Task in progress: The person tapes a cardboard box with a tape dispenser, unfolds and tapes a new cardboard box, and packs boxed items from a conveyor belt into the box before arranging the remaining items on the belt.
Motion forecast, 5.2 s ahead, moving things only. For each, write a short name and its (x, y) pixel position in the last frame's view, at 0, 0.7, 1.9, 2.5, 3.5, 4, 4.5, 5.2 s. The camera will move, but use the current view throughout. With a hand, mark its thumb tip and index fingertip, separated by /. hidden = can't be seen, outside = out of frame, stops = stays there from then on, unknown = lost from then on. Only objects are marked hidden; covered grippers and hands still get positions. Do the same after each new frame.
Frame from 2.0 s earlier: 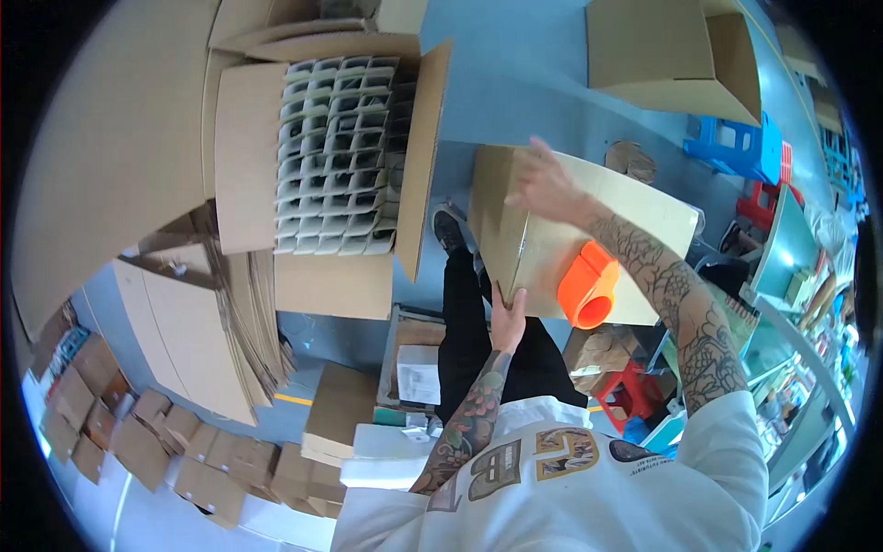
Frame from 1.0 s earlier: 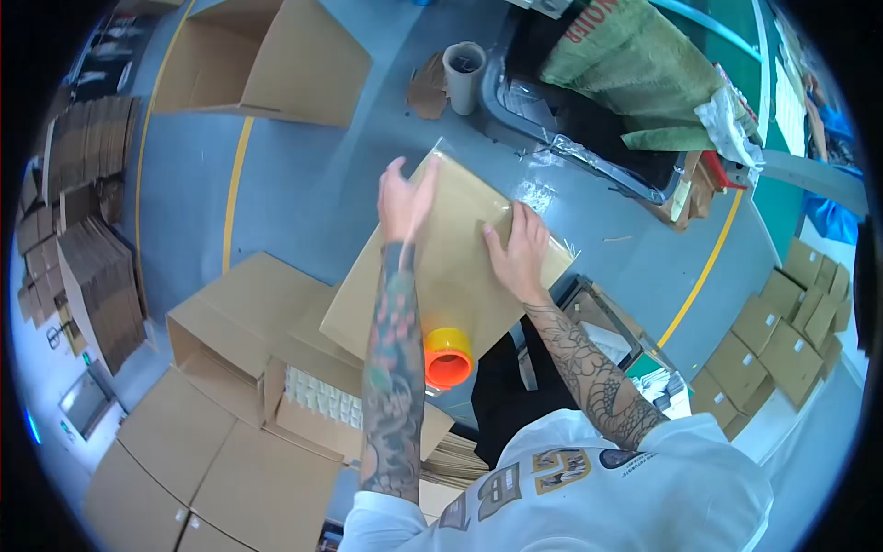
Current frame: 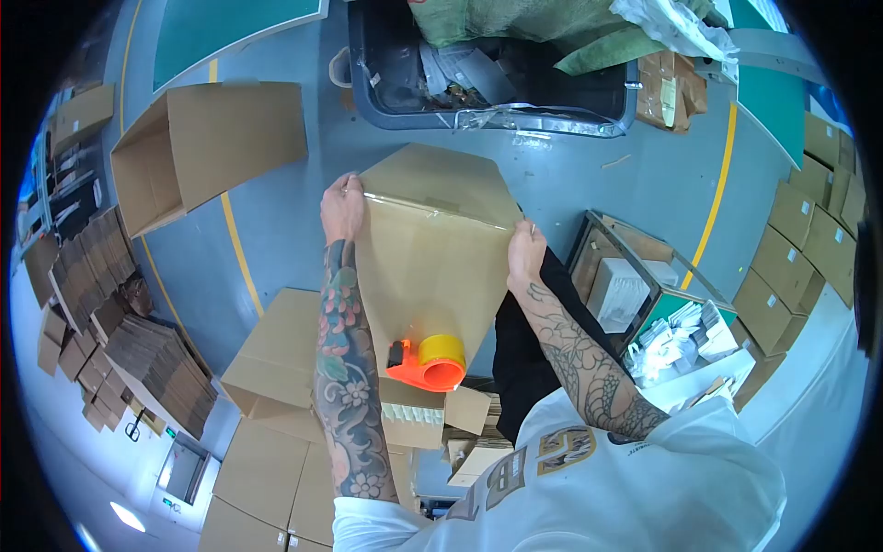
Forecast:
brown cardboard box: (435, 262) (422, 264) (380, 268) (281, 260) (242, 261) stops
orange tape dispenser: (429, 363) (428, 366) (352, 466) (457, 399) (400, 455) (389, 472) (411, 431) (458, 449)
left hand: (348, 177)/(349, 179) (400, 365)/(368, 361) (338, 476)/(323, 458) (471, 410)/(459, 402) (406, 464)/(392, 453) (415, 482)/(400, 473) (477, 464)/(479, 460) (482, 442)/(479, 437)
right hand: (517, 217)/(519, 218) (504, 215)/(491, 213) (378, 361)/(373, 332) (423, 309)/(421, 280) (382, 417)/(379, 397) (368, 455)/(382, 447) (394, 437)/(397, 424) (443, 454)/(440, 442)

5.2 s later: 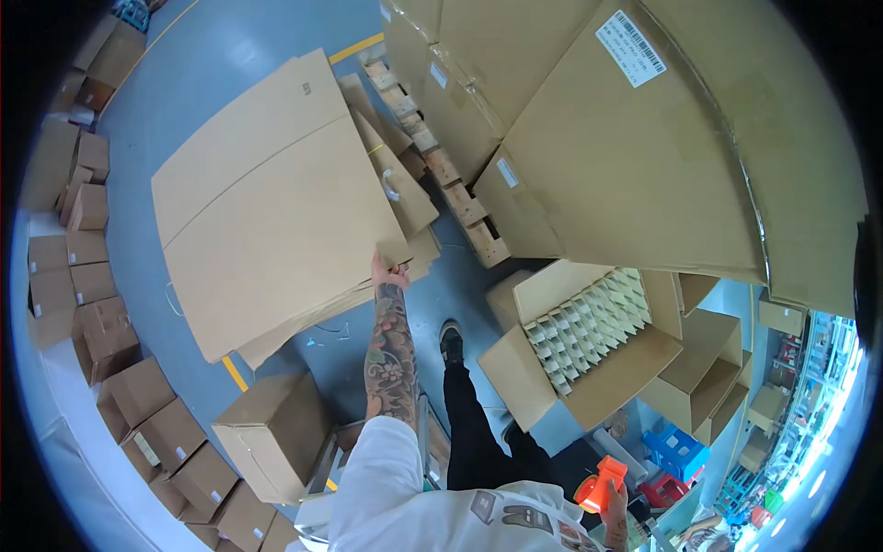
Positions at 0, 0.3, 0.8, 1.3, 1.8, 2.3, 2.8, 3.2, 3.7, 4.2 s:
orange tape dispenser: (600, 486) (603, 485) (589, 396) (660, 510) (653, 542) outside outside outside (589, 523) (578, 524)
brown cardboard box with printed number: (273, 207) (276, 205) (377, 434) outside outside outside outside outside (651, 490) (616, 462)
left hand: (376, 249)/(390, 255) (375, 243)/(386, 245) (441, 446)/(450, 432) (610, 543)/(613, 543) outside/(600, 534) (626, 545)/(603, 544) (630, 544)/(607, 544) outside (639, 478)/(626, 472) (631, 478)/(631, 455)
right hand: (612, 480)/(611, 474) (616, 479)/(616, 473) (594, 405)/(585, 396) (636, 526)/(640, 510) outside/(644, 551) outside outside outside (577, 525)/(573, 526) (563, 532)/(565, 525)

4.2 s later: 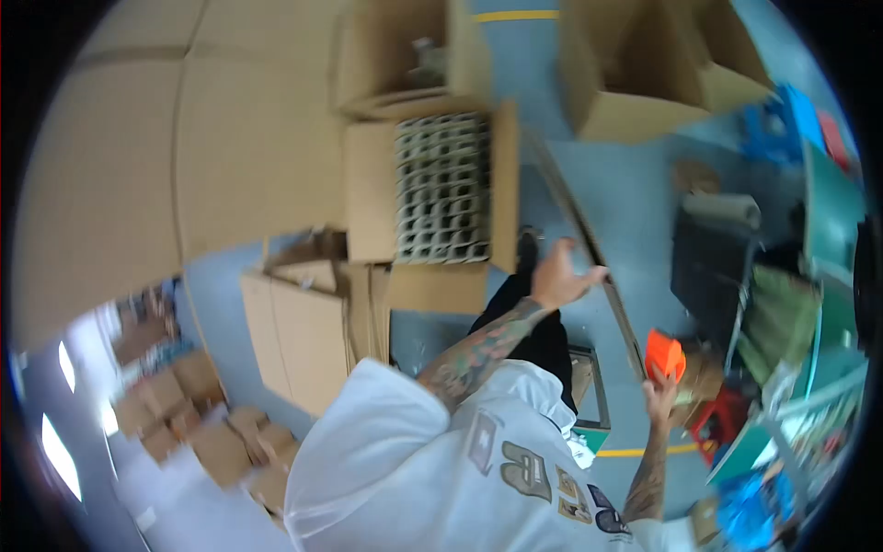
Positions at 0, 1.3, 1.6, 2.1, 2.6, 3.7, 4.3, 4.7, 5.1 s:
orange tape dispenser: (664, 357) (695, 378) (670, 339) (669, 326) (669, 304) (685, 262) (699, 259) (718, 313) (696, 334)
brown cardboard box with printed number: (593, 262) (609, 264) (600, 257) (596, 260) (593, 258) (615, 246) (603, 251) stops
left hand: (600, 274)/(574, 246) (561, 225)/(577, 188) (571, 230)/(587, 191) (592, 276)/(612, 233) (507, 268)/(529, 269) (589, 240)/(549, 200) (583, 227)/(546, 192) (578, 198)/(563, 179) (597, 192)/(589, 176)
right hand: (640, 384)/(649, 369) (678, 367)/(688, 362) (654, 331)/(664, 331) (647, 315)/(659, 313) (642, 303)/(654, 299) (674, 289)/(679, 275) (683, 264)/(688, 251) (687, 309)/(699, 299) (691, 316)/(684, 315)

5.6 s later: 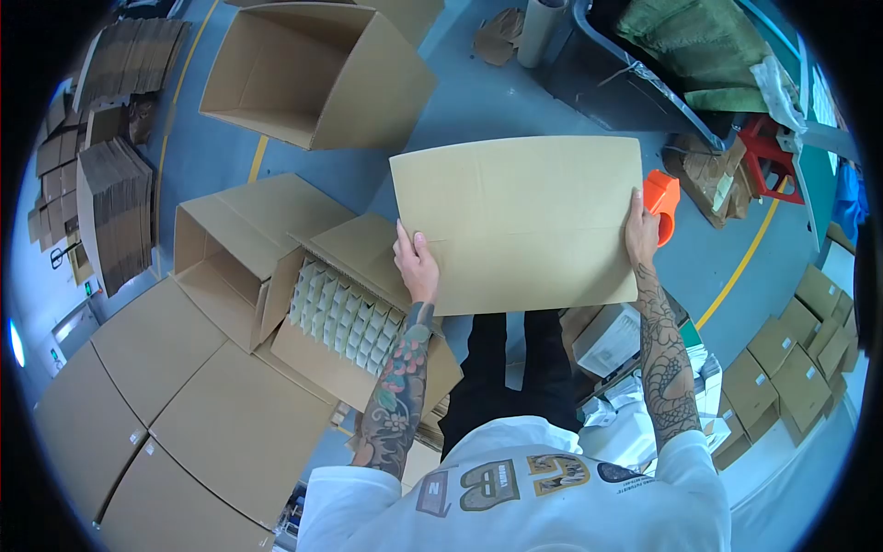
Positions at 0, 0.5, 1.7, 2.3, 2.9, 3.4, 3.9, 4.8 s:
orange tape dispenser: (661, 206) (653, 172) (465, 254) stops
brown cardboard box with printed number: (517, 225) (531, 219) (536, 210) (524, 215) (524, 215) (524, 215) (524, 215) (517, 220)
left hand: (418, 234)/(397, 222) (419, 233)/(402, 217) (430, 252)/(438, 255) (377, 241)/(386, 242) (410, 236)/(411, 243) (373, 250)/(381, 262) (420, 235)/(429, 245) (425, 270)/(410, 260)
right hand: (637, 193)/(633, 207) (645, 201)/(647, 180) (492, 268)/(483, 261) (481, 265)/(477, 256) (475, 266)/(473, 258) (479, 264)/(477, 258) (479, 262)/(478, 258) (470, 262)/(468, 257)

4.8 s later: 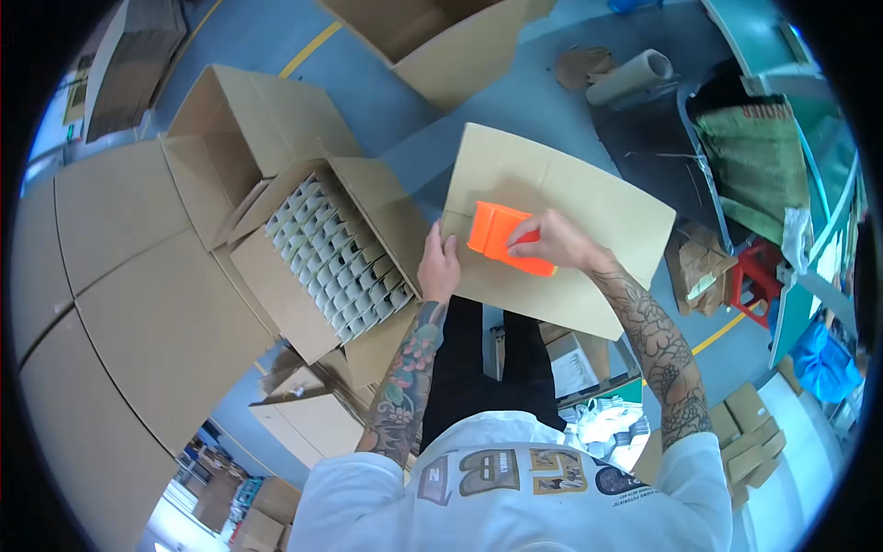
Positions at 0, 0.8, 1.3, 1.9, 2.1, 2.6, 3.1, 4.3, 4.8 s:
orange tape dispenser: (509, 237) (643, 282) (684, 302) (661, 288) (657, 289) (684, 314) (679, 317) (677, 269) (598, 398)
brown cardboard box with printed number: (555, 229) (590, 236) (610, 238) (613, 235) (612, 236) (649, 247) (649, 247) (602, 245) (604, 254)
left hand: (451, 236)/(436, 220) (570, 276)/(610, 218) (561, 281)/(596, 213) (561, 277)/(599, 214) (561, 281)/(597, 218) (687, 268)/(673, 261) (692, 279)/(680, 286) (676, 221)/(660, 206) (676, 218)/(661, 208)
right hand: (518, 247)/(515, 241) (650, 303)/(646, 296) (689, 319)/(688, 312) (664, 295)/(662, 293) (655, 293)/(654, 290) (678, 339)/(680, 333) (671, 345)/(676, 339) (676, 277)/(673, 273) (593, 410)/(592, 406)

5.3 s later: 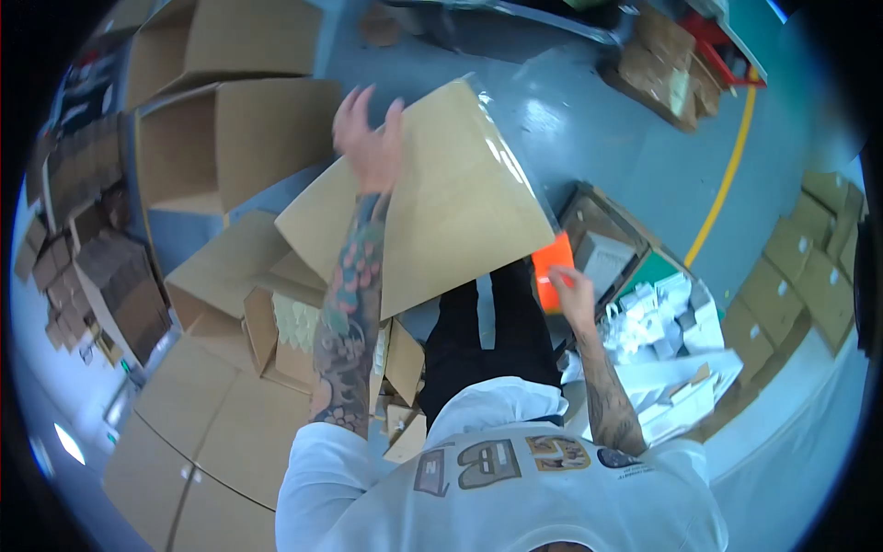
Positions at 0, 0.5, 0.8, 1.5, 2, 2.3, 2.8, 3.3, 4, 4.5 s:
orange tape dispenser: (555, 270) (518, 284) (385, 322) (372, 332) (352, 298) (355, 298) (447, 365) (468, 344) (462, 247) (460, 253)
brown cardboard box with printed number: (421, 200) (422, 211) (469, 200) (469, 200) (469, 200) (454, 213) (441, 222) (445, 238) (413, 260) (402, 259)
left hand: (402, 104)/(368, 87) (350, 272)/(326, 273) (369, 292)/(359, 285) (299, 272)/(307, 270) (329, 239)/(338, 243) (324, 249)/(331, 244) (332, 253)/(332, 246) (331, 248)/(328, 240) (415, 323)/(409, 325) (430, 320)/(458, 301)
right hand: (553, 276)/(553, 271) (511, 320)/(511, 310) (386, 361)/(376, 360) (362, 364)/(360, 354) (336, 321)/(338, 311) (339, 323)/(341, 311) (442, 390)/(443, 382) (461, 346)/(462, 342) (448, 300)/(439, 284) (334, 272)/(309, 243)

